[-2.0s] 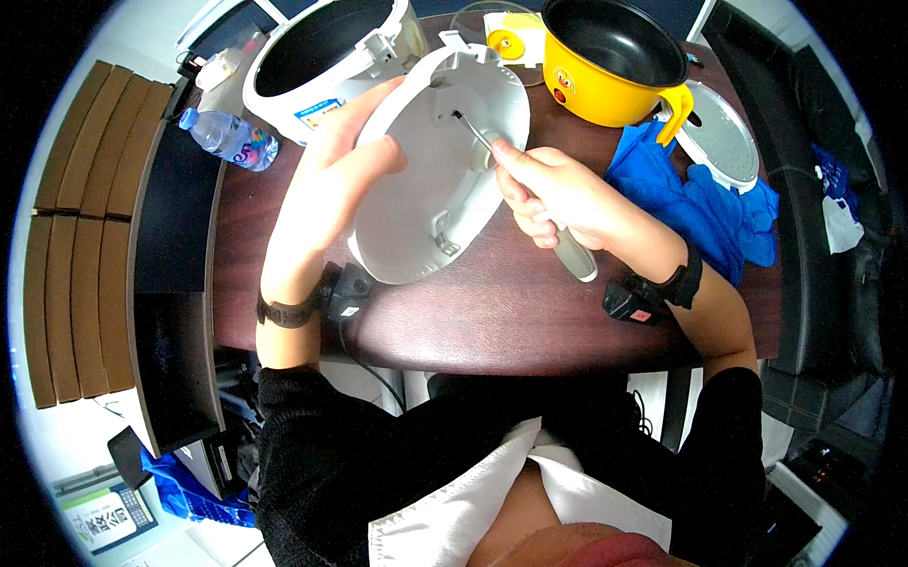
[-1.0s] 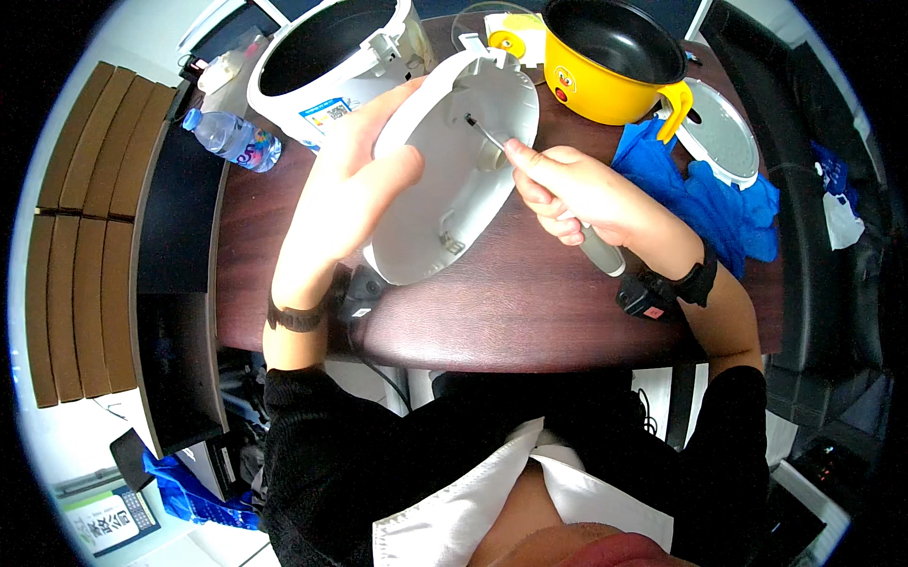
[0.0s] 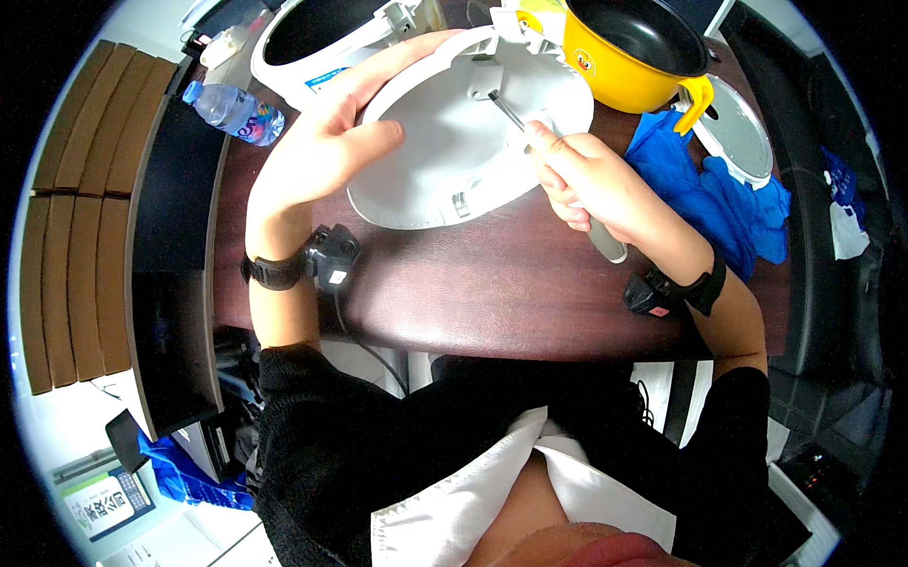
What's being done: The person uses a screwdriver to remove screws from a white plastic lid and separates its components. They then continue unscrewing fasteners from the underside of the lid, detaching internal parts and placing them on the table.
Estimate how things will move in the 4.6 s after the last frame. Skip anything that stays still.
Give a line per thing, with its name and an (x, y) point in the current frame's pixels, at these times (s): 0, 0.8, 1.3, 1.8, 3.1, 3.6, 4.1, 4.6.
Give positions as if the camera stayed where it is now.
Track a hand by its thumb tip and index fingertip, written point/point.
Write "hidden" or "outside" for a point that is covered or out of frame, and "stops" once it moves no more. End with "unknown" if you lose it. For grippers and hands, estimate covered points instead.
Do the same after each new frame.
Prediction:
white plastic rice cooker lid: (470, 129) (481, 118) (486, 123) (487, 127) (497, 123) (499, 124) (505, 129) (508, 125)
gray-handled screwdriver: (565, 184) (568, 187) (567, 196) (556, 201) (568, 202) (612, 153) (597, 172) (594, 202)
left hand: (393, 139)/(450, 49) (418, 129)/(464, 43) (428, 123)/(483, 39) (442, 136)/(488, 37) (425, 128)/(485, 47) (436, 125)/(493, 45) (441, 140)/(504, 51) (437, 145)/(503, 57)
right hand: (531, 123)/(566, 184) (546, 120)/(570, 186) (547, 123)/(567, 192) (540, 125)/(554, 196) (552, 130)/(574, 201) (562, 121)/(591, 161) (558, 132)/(585, 180) (569, 129)/(597, 201)

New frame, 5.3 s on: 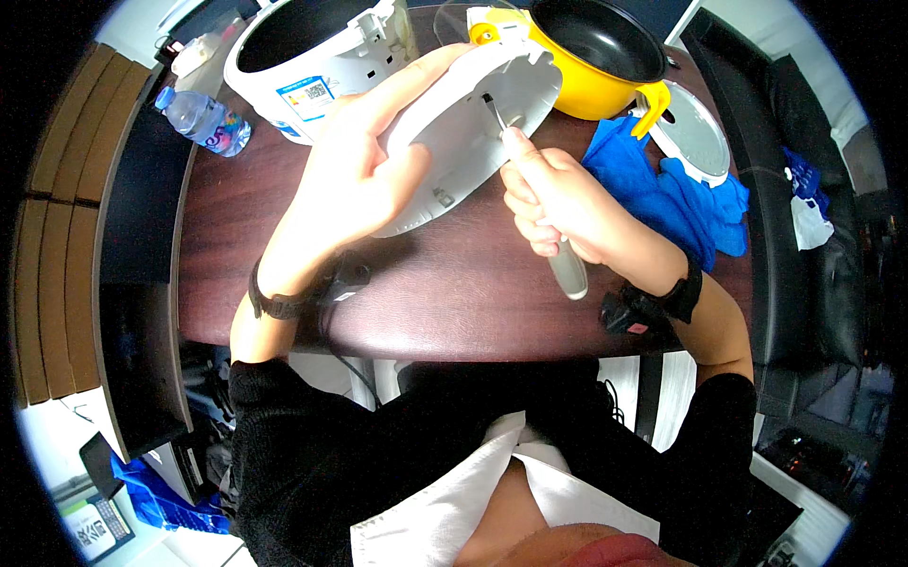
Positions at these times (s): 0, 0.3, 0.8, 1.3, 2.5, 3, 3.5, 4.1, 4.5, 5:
white plastic rice cooker lid: (465, 135) (462, 131) (464, 130) (466, 131) (460, 127) (465, 130) (459, 128) (485, 114) (483, 114) (477, 115)
gray-handled screwdriver: (536, 201) (586, 136) (547, 206) (537, 209) (535, 196) (524, 207) (508, 210) (511, 190) (509, 197) (503, 200)
left hand: (415, 145)/(470, 55) (407, 134)/(464, 51) (404, 131)/(461, 51) (405, 137)/(464, 54) (400, 129)/(454, 47) (406, 134)/(461, 53) (387, 140)/(440, 52) (397, 138)/(418, 61) (421, 132)/(428, 54) (398, 137)/(428, 62)
right hand: (510, 131)/(537, 199) (527, 124)/(563, 143) (528, 135)/(555, 201) (520, 130)/(544, 200) (517, 123)/(547, 190) (513, 128)/(533, 198) (500, 130)/(513, 203) (510, 121)/(515, 190) (503, 126)/(509, 197) (497, 129)/(504, 200)

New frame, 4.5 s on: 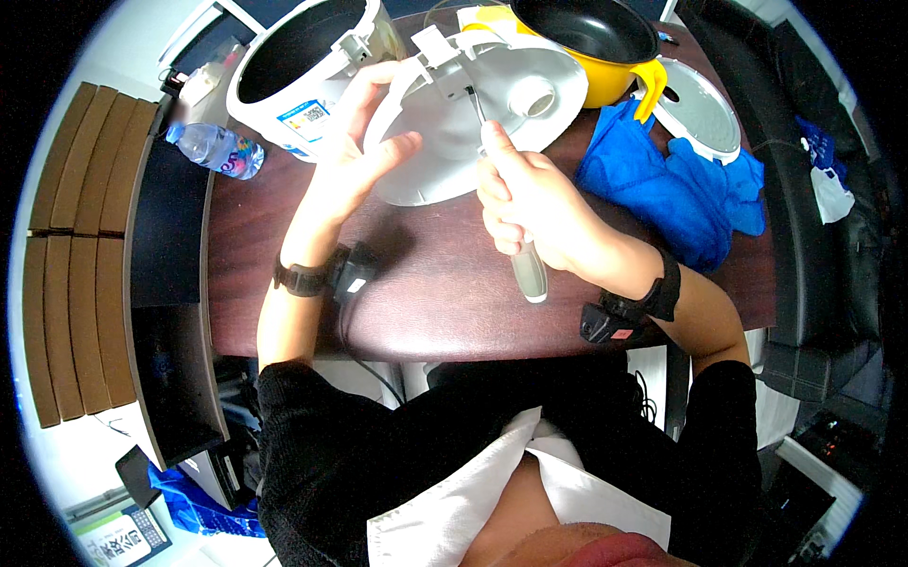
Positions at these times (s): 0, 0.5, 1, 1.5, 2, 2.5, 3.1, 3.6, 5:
gray-handled screwdriver: (506, 197) (501, 201) (512, 199) (557, 190) (523, 209) (527, 202) (589, 126) (535, 183) (531, 188)
left hand: (413, 144)/(410, 67) (393, 150)/(412, 75) (400, 149)/(420, 76) (405, 149)/(427, 73) (410, 150)/(429, 70) (409, 141)/(427, 58) (405, 149)/(419, 66) (397, 143)/(412, 64) (405, 143)/(419, 63)
right hand: (492, 127)/(507, 197) (486, 132)/(502, 200) (488, 133)/(515, 199) (512, 123)/(542, 183) (498, 130)/(522, 201) (503, 118)/(536, 188) (515, 115)/(557, 125) (501, 114)/(542, 175) (499, 115)/(540, 177)

